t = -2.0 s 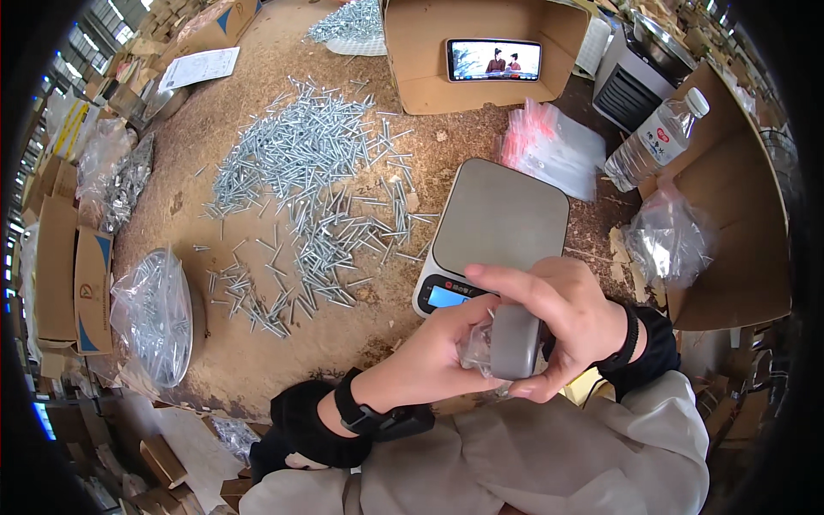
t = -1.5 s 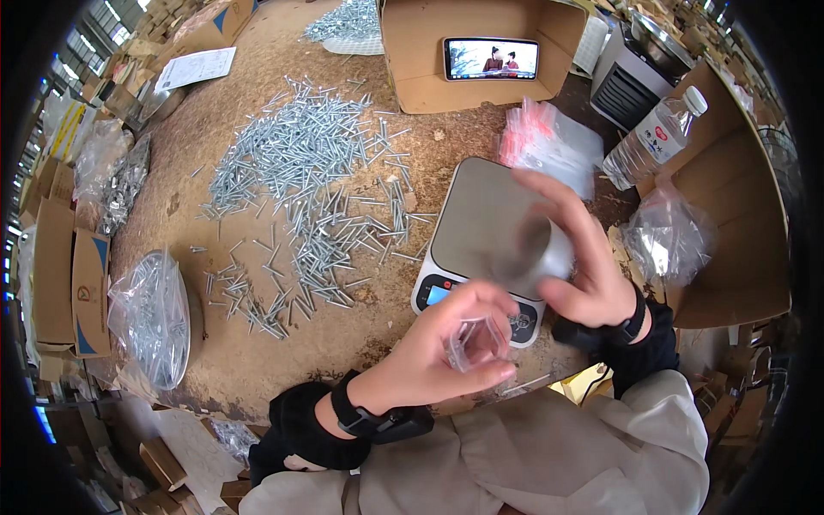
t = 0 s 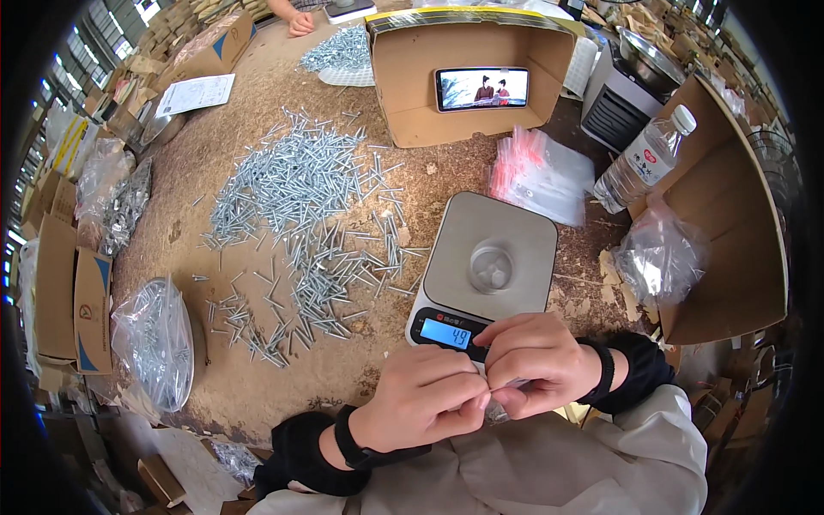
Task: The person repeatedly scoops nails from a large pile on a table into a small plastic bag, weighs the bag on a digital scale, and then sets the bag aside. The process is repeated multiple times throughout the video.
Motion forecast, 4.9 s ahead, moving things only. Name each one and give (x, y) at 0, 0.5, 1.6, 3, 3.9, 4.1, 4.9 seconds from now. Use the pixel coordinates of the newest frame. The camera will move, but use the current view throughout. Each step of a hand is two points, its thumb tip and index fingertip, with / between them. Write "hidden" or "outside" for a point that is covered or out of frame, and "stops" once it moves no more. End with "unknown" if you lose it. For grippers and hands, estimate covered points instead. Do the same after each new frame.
small translucent plastic cup: (492, 268) (492, 268) (495, 271) (466, 333) (503, 264) stops
small clear zip bag: (496, 402) (253, 317) hidden hidden hidden hidden hidden
handful of silver nails: hidden hidden (320, 270) (456, 328) (502, 264) stops
left hand: (480, 393)/(479, 390) (184, 351)/(211, 343) (333, 294)/(336, 258) (467, 350)/(472, 320) (350, 256)/(336, 265) (351, 261)/(341, 244) (342, 258)/(333, 255)
right hand: (491, 389)/(493, 387) (509, 334)/(517, 331) (522, 278)/(519, 271) (466, 366)/(449, 291) (558, 179)/(559, 149) (550, 191)/(547, 167) (561, 179)/(565, 172)

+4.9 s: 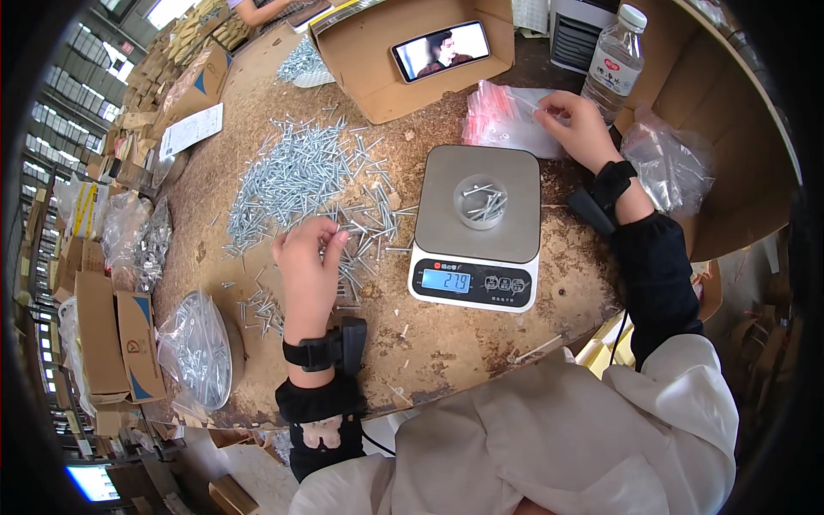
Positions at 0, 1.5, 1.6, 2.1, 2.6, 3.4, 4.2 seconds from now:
small translucent plastic cup: (480, 202) (480, 202) (480, 202) (480, 202) (480, 202) (482, 206) (512, 306)
small clear zip bag: (525, 118) (499, 293) (486, 285) (479, 305) (450, 313) (420, 282) (504, 313)
handful of silver nails: (484, 203) (484, 203) (484, 203) (484, 203) (484, 203) (481, 206) (499, 311)
left hand: (345, 235)/(336, 234) (473, 310)/(474, 285) (467, 300)/(466, 285) (480, 321)/(474, 320) (437, 298)/(437, 290) (465, 298)/(435, 241) (539, 338)/(535, 273)
right hand: (538, 115)/(543, 108) (513, 279)/(530, 264) (503, 282)/(516, 261) (498, 306)/(498, 302) (487, 324)/(487, 324) (490, 243)/(458, 148) (509, 349)/(455, 245)

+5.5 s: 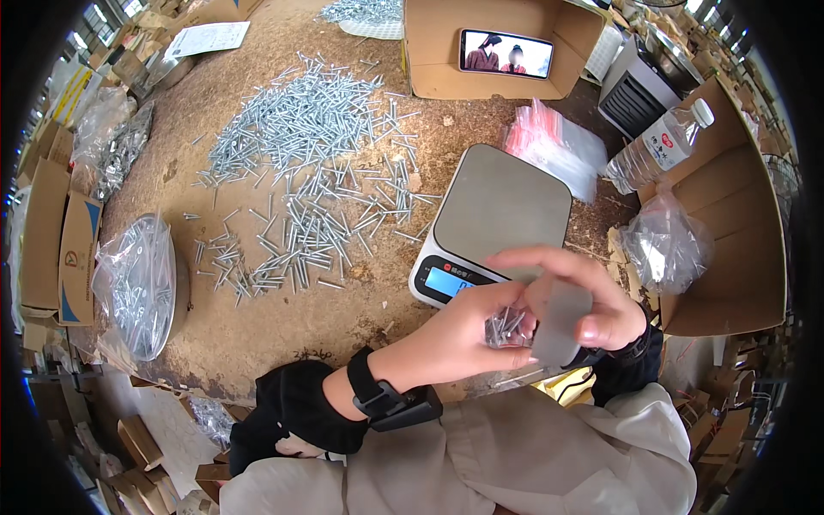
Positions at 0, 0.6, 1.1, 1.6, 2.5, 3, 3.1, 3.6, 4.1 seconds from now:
small translucent plastic cup: (561, 322) (533, 211) stops
small clear zip bag: (509, 331) (485, 302) (505, 335) (506, 331) (529, 336) (526, 372) (517, 378) (504, 362) (104, 238)
handful of silver nails: (507, 330) (481, 308) (501, 336) (501, 332) (519, 328) hidden hidden hidden (103, 241)
left hand: (530, 359)/(534, 319) (529, 332)/(520, 261) (528, 370)/(528, 292) (509, 348)/(515, 265) (491, 355)/(488, 338) (498, 376)/(501, 374) (497, 383)/(499, 377) (468, 345)/(464, 350) (86, 276)/(96, 252)
right hand: (583, 330)/(501, 244) (528, 331)/(507, 280) (507, 318)/(518, 295) (508, 345)/(532, 302) (546, 354)/(566, 330) (509, 374)/(513, 365) (512, 375)/(517, 367) (531, 357)/(538, 354) (524, 346)/(548, 338)

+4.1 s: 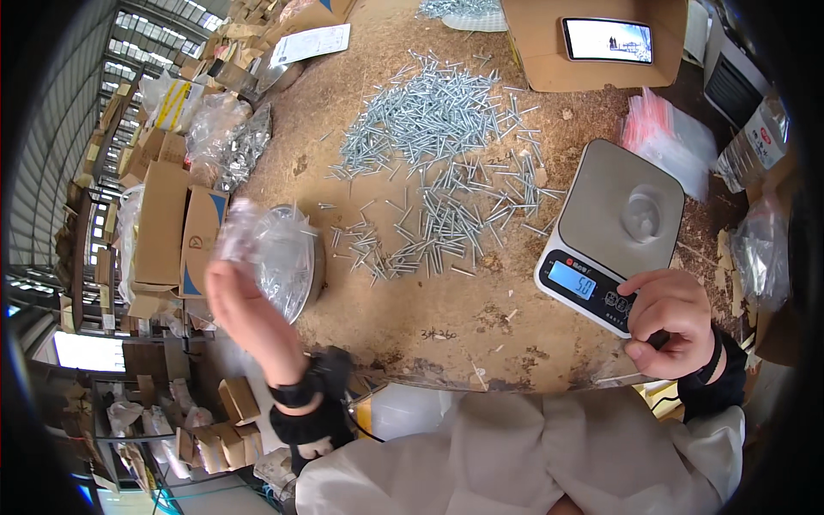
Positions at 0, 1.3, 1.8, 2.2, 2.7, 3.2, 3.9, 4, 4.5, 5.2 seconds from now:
scattered silver nails: (393, 247) (380, 248) (391, 235) (446, 232) (521, 224) stops
left hand: (219, 267)/(229, 248) (349, 238)/(313, 222) (333, 197)/(346, 188) (388, 201)/(409, 201) (395, 136)/(400, 127) (493, 273)/(430, 182) (485, 219)/(478, 187) (483, 217)/(482, 186) (483, 217)/(496, 190) (497, 194)/(482, 180)

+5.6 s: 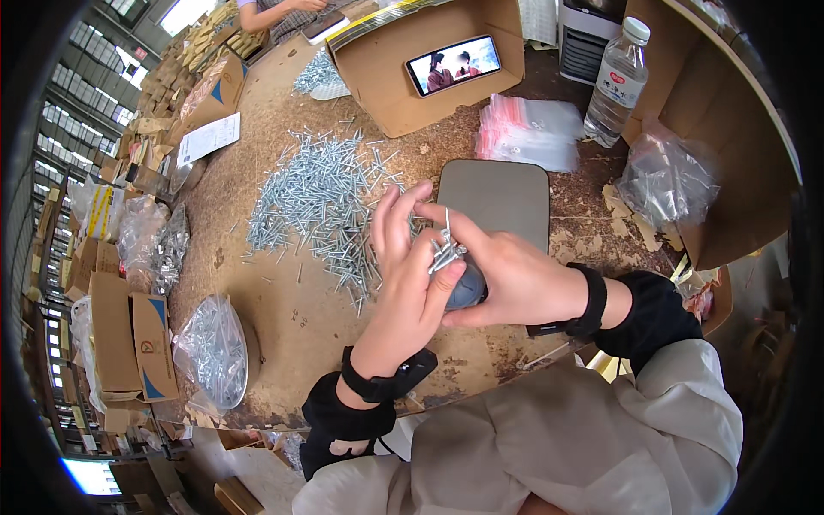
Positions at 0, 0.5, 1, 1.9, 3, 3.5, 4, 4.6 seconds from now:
small translucent plastic cup: (463, 283) (471, 243) (482, 232) stops
handful of silver nails: (445, 252) (470, 242) (481, 231) stops
left hand: (464, 260)/(444, 244) (415, 258)/(392, 232) (372, 265)/(356, 244) (337, 237)/(335, 236) (371, 260)/(372, 255) (364, 259)/(365, 252) (381, 271)/(377, 266) (384, 236)/(382, 229)
right hand: (447, 317)/(421, 205) (472, 274)/(437, 189) (538, 137)/(533, 110) (556, 140)/(547, 129) (548, 146)/(538, 139) stops

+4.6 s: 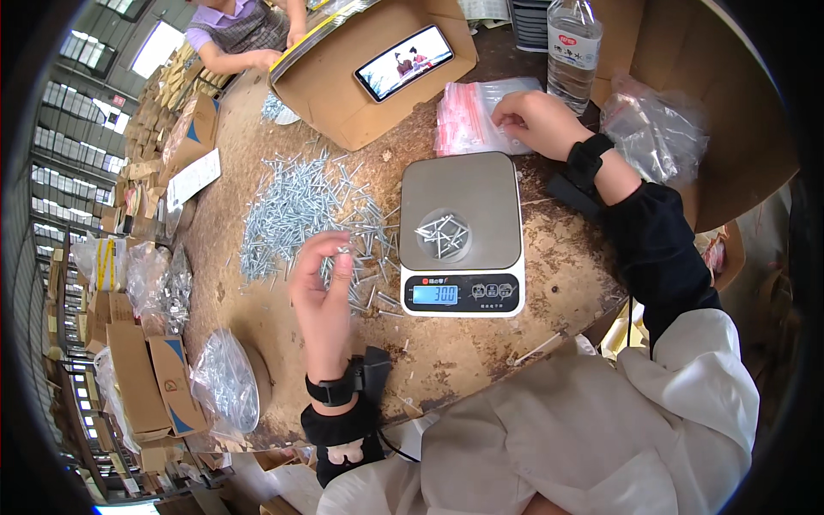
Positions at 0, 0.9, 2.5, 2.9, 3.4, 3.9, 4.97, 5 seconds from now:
small translucent plastic cup: (444, 236) (444, 236) (444, 236) (447, 228) (479, 296) (474, 287) (461, 181) (461, 181)
small clear zip bag: (496, 113) (425, 255) (378, 290) (418, 283) (454, 311) (454, 309) (454, 300) (452, 300)
handful of silver nails: (443, 236) (443, 236) (443, 236) (444, 229) hidden hidden (456, 306) (454, 307)
left hand: (352, 255)/(349, 247) (433, 276)/(425, 268) (434, 311)/(389, 245) (461, 296)/(411, 235) (507, 324)/(478, 257) (503, 320)/(483, 268) (491, 315)/(470, 264) (490, 315)/(471, 262)
right hand: (511, 127)/(500, 120) (469, 280)/(418, 268) (464, 270)/(413, 183) (467, 259)/(416, 145) (487, 321)/(407, 239) (477, 323)/(416, 242) (483, 280)/(441, 276) (488, 291)/(447, 290)

